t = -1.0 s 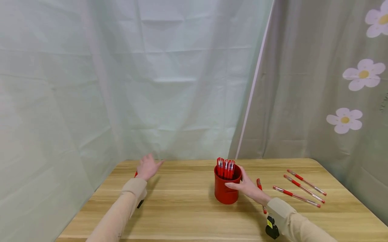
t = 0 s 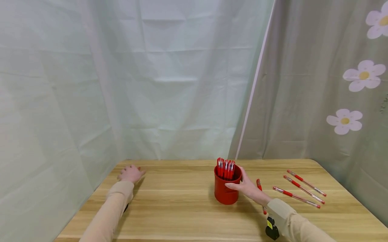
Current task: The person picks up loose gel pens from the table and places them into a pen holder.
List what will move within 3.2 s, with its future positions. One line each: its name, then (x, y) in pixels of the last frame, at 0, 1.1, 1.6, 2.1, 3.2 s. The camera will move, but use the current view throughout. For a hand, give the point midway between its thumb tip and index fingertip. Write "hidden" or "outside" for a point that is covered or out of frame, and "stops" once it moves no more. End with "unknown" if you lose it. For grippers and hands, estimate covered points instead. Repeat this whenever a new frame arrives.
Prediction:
red gel pen: hidden (138, 169) (140, 170) (139, 169) (162, 159)
left hand: (131, 170) (128, 176) (130, 176) (129, 175) (157, 158)

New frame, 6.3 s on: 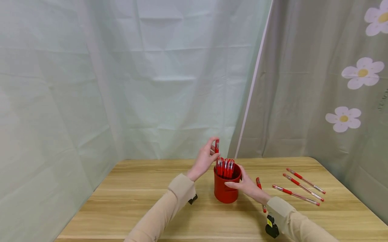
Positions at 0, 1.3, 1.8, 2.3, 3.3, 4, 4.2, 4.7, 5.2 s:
red gel pen: (217, 155) (219, 167) (219, 169) (219, 170) hidden hidden hidden hidden hidden
left hand: (214, 147) (212, 160) (213, 163) (211, 160) (214, 171) (217, 171) (218, 171) stops
right hand: (223, 174) (223, 174) (223, 174) (223, 174) (224, 173) (229, 168) (229, 168) stops

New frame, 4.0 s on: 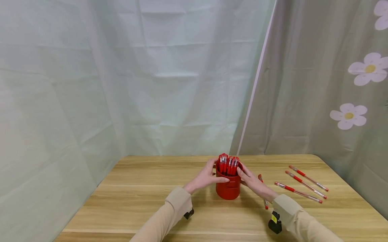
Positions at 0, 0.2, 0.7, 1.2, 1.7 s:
right hand: (231, 165) (231, 165) (233, 165) (234, 164) (239, 162)

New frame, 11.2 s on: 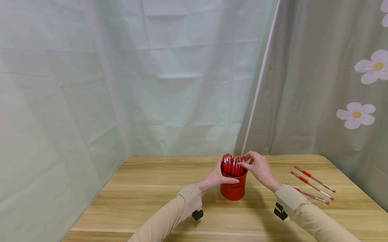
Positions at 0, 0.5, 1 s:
right hand: (235, 162) (236, 162) (241, 155)

